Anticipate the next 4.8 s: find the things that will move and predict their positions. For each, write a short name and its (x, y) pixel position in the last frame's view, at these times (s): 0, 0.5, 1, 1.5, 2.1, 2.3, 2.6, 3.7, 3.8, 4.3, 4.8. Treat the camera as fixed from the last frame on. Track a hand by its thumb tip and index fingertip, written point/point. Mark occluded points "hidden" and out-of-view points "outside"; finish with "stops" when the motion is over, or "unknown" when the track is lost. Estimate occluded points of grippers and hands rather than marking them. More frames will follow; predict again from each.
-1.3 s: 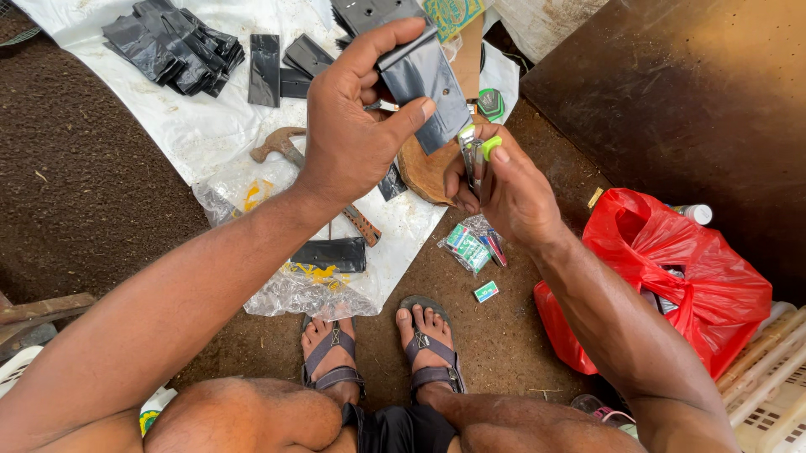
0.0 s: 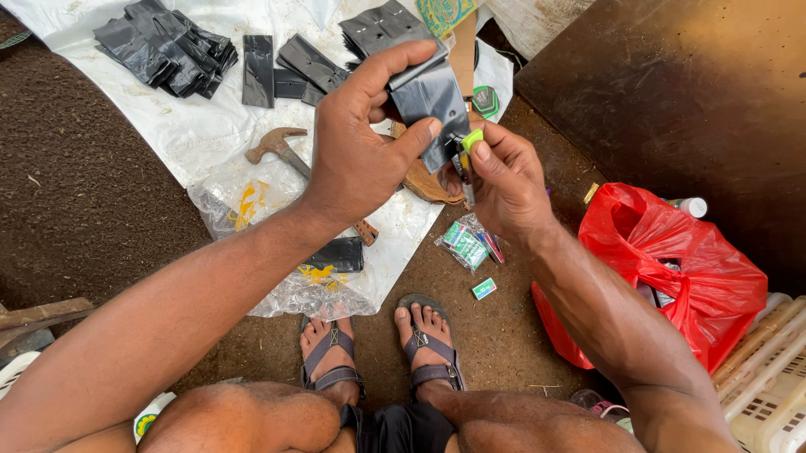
stack of black plastic bags: (421, 86) (421, 85) (419, 83) (419, 82) (425, 103) (416, 101) (403, 117) (388, 84) (392, 87) (403, 96) (404, 96)
metal hole punch with green grips: (466, 159) (472, 155) (467, 161) (449, 169) (511, 146) (522, 128) (494, 136) (440, 166) (438, 168) (438, 163) (444, 164)
left hand: (436, 124)/(429, 48) (432, 125)/(428, 54) (433, 120)/(425, 42) (433, 118)/(425, 42) (412, 129)/(424, 69) (411, 101)/(430, 109) (383, 104)/(355, 44) (404, 112)/(397, 56) (405, 116)/(401, 58) (417, 126)/(418, 72) (420, 127)/(419, 69)
right hand: (481, 145)/(454, 133) (485, 141)/(464, 136) (485, 147)/(452, 132) (461, 158)/(436, 146) (475, 156)/(448, 131) (469, 127)/(473, 95) (440, 152)/(454, 147) (459, 150)/(433, 152) (454, 152)/(430, 151) (449, 145)/(425, 136) (458, 148)/(435, 142)

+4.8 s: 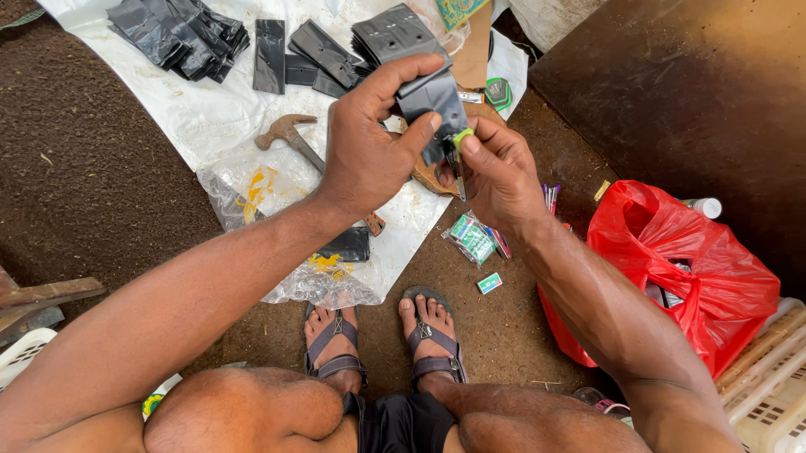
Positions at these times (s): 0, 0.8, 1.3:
metal hole punch with green grips: (457, 156) (472, 149) (454, 168)

